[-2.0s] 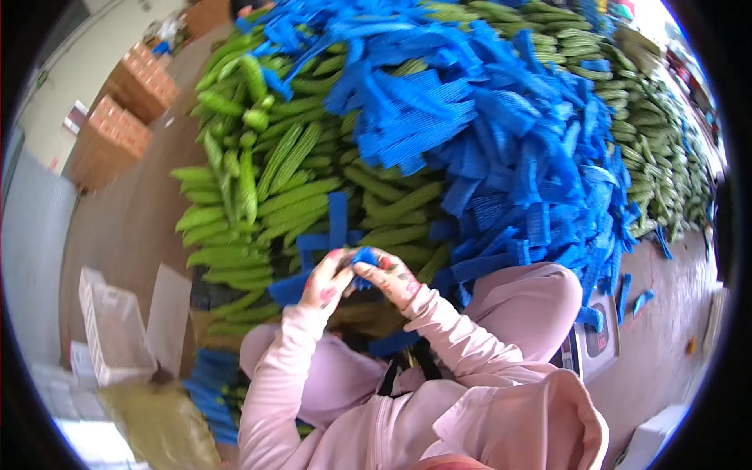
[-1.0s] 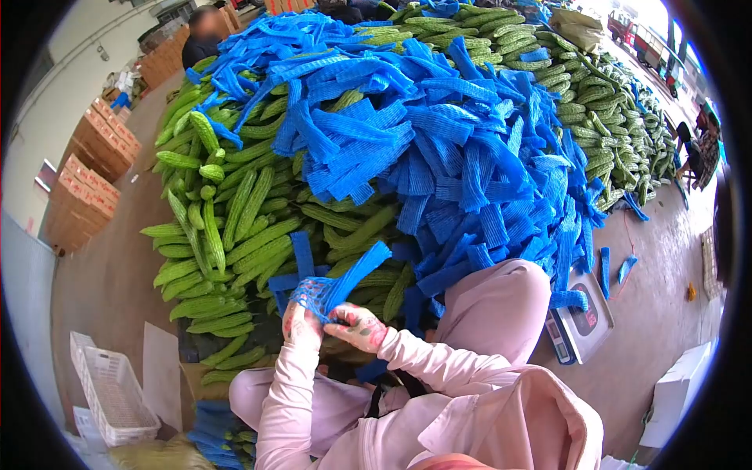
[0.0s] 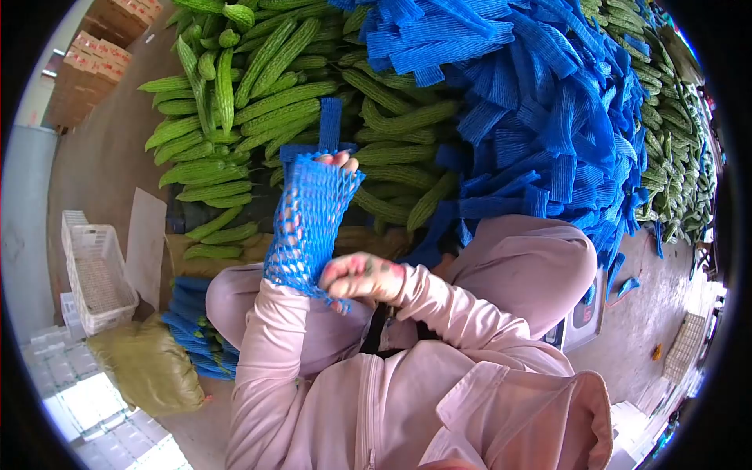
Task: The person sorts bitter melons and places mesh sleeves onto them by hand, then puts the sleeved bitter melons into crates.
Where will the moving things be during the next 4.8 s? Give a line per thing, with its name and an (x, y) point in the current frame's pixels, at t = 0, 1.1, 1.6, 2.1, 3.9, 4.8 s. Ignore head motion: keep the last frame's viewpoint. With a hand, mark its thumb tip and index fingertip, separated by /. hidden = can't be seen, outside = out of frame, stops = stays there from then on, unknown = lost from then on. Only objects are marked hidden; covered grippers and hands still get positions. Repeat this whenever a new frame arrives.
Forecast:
blue mesh sleeve: (308, 223) (334, 250) (327, 235) (365, 220) (205, 364) (205, 370)
green bitter melon: (431, 200) (423, 159) (403, 166) (363, 229) (203, 364) (205, 370)
left hand: (315, 145)/(345, 131) (381, 217)/(374, 189) (379, 205)/(372, 172) (328, 279)/(329, 253) (193, 344)/(186, 346) (226, 220)/(225, 196)
right hand: (333, 294)/(327, 293) (444, 147)/(424, 152) (389, 179)/(369, 184) (393, 158)/(406, 154) (380, 219)/(376, 203) (316, 142)/(314, 141)

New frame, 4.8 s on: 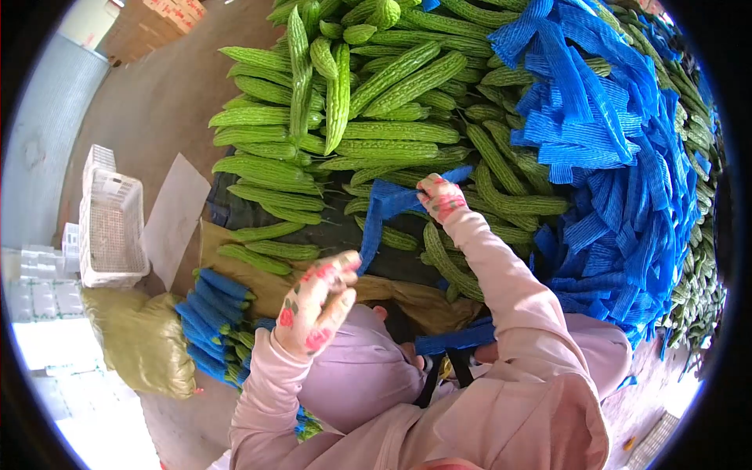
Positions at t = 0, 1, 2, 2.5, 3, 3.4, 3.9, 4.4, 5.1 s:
blue mesh sleeve: (432, 188) (502, 301) (505, 274) (454, 281) (402, 282) (416, 289) (376, 350) (440, 363) (485, 356)
curved green bitter melon: (448, 266) (448, 266) (448, 266) (448, 266) (445, 260) (447, 276) (517, 283) (556, 240) (526, 300)
left hand: (346, 294)/(350, 261) (480, 320)/(485, 317) (484, 279)/(488, 266) (446, 266)/(441, 245) (455, 261)/(430, 228) (465, 264)/(429, 211) (441, 322)/(458, 283) (485, 343)/(508, 324) (484, 387)/(497, 348)
right hand: (423, 193)/(420, 191) (499, 300)/(504, 290) (472, 321)/(476, 313) (440, 355)/(431, 340) (443, 278)/(458, 264) (455, 299)/(458, 277) (508, 293)/(511, 275) (535, 275)/(548, 243) (523, 265)/(520, 266)

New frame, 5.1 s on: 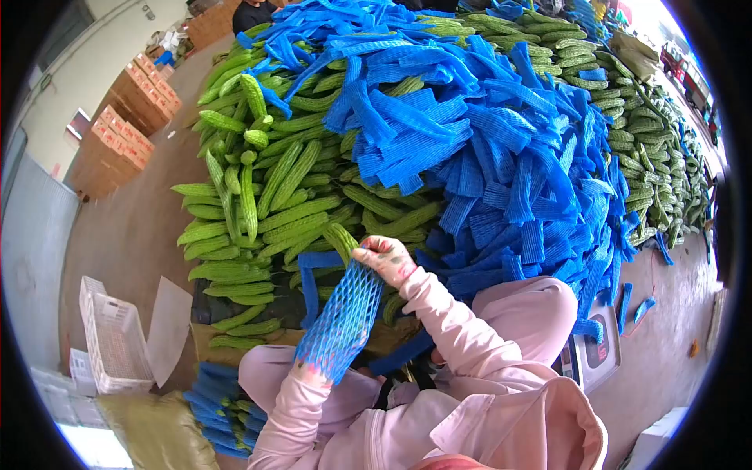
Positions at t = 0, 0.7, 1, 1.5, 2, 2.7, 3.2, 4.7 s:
blue mesh sleeve: (343, 320) (322, 325) (309, 330) (346, 351) (342, 353) (332, 348) (336, 337) (352, 324)
curved green bitter melon: (355, 273) (344, 297) (336, 295) (370, 300) (361, 296) (354, 303) (356, 300) (362, 313)
left hand: (343, 338)/(342, 308) (324, 377)/(335, 345) (325, 374)/(333, 342) (359, 385)/(367, 351) (362, 374)/(360, 346) (358, 372)/(353, 356) (354, 373)/(349, 363) (347, 377)/(348, 356)
right hand: (353, 254)/(356, 257) (374, 259)/(358, 259) (397, 244)/(385, 245) (393, 216)/(390, 226) (369, 290)/(372, 274) (356, 271)/(365, 264) (359, 294)/(379, 279) (389, 248)/(389, 246)

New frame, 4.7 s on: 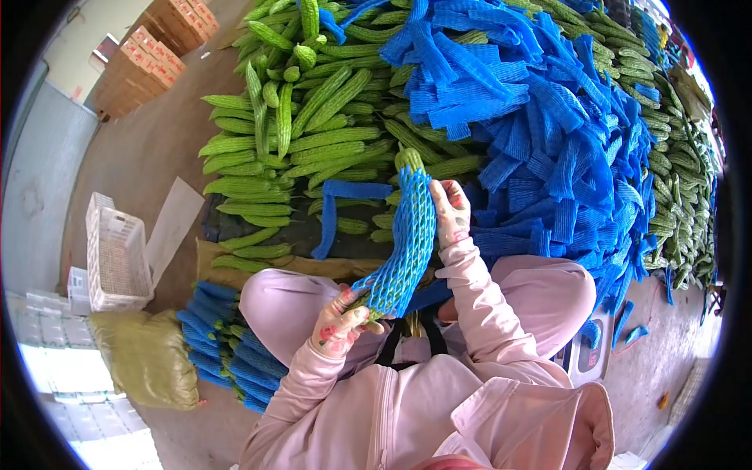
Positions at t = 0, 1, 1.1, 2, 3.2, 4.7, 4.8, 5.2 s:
blue mesh sleeve: (405, 244) (236, 252) (207, 274) (254, 305) (218, 289) stops
curved green bitter melon: (410, 237) (223, 272) (203, 291) (258, 312) (222, 291) stops
blue mesh sleeve: (357, 189) (357, 189) (357, 189) (357, 189) (334, 196) (396, 205) (389, 215) (349, 207)
left hand: (366, 313)/(372, 289) (245, 336)/(239, 271) (201, 345)/(214, 298) (253, 317)/(255, 313) (297, 185)/(304, 184) (384, 227)/(387, 215) (386, 216)/(390, 206) (354, 201)/(369, 191)
right hand: (434, 184)/(433, 183) (252, 347)/(232, 263) (233, 375)/(216, 284) (362, 269)/(354, 253) (352, 193)/(353, 183) (376, 236)/(373, 231) (364, 250)/(362, 243) (339, 256)/(335, 251)

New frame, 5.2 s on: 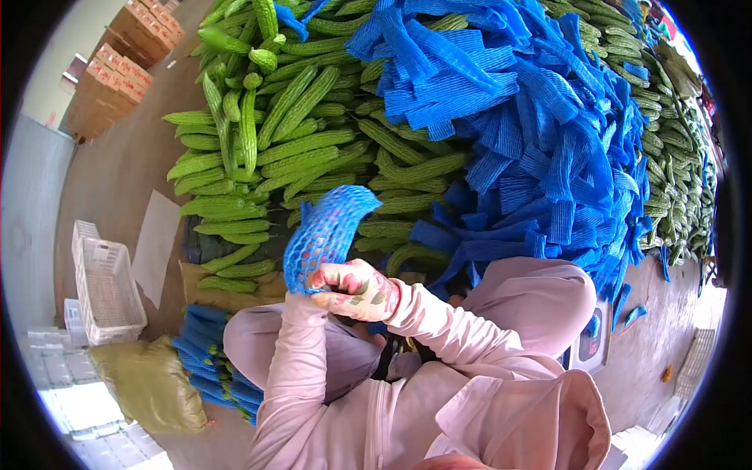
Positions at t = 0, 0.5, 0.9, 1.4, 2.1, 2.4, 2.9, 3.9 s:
blue mesh sleeve: (325, 233) (304, 261) (326, 266) (336, 289) (366, 259) (368, 257) (197, 368) hidden
green bitter melon: (408, 203) (411, 202) (393, 217) (376, 187) (362, 263) (378, 265) (210, 375) hidden
left hand: (329, 228)/(345, 213) (296, 189)/(315, 202) (344, 220)/(346, 215) (373, 267)/(360, 235) (338, 326)/(332, 296) (340, 339)/(342, 320) (207, 379)/(209, 366) (189, 310)/(181, 297)
right hand: (318, 303)/(313, 296) (373, 214)/(374, 201) (406, 220)/(396, 201) (376, 234)/(390, 195) (407, 191)/(409, 190) (376, 251)/(370, 236) (279, 339)/(269, 286) (404, 305)/(409, 298)

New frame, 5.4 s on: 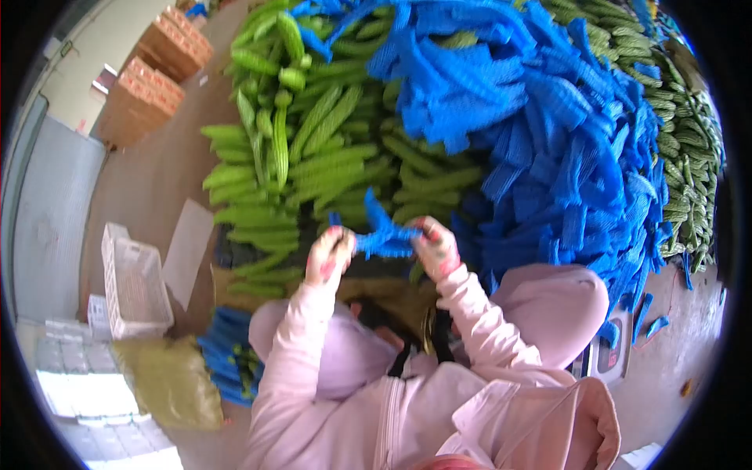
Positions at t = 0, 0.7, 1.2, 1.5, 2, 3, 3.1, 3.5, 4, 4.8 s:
blue mesh sleeve: (381, 233) (392, 232) (376, 229) (368, 232) (339, 239) (351, 260) (349, 256) (341, 277) (346, 290) (365, 294)
curved green bitter melon: (438, 181) (438, 181) (438, 181) (438, 181) (438, 181) (417, 183) (426, 186) (431, 225) (404, 228) (389, 236)
left hand: (351, 239)/(352, 243) (357, 236)/(364, 228) (362, 265)/(366, 248) (396, 277)/(405, 261) (331, 205)/(343, 185) (351, 216)/(352, 211) (368, 222)/(357, 223) (387, 240)/(381, 229) (394, 252)/(393, 239) (410, 244)/(401, 232)
right hand: (409, 240)/(404, 234) (374, 278)/(376, 272) (373, 284)/(370, 281) (367, 295)/(367, 289) (366, 282)/(360, 282) (428, 190)/(427, 175) (427, 190)/(426, 175) (438, 216)/(424, 209) (416, 221)/(407, 208) (386, 246)/(388, 241)

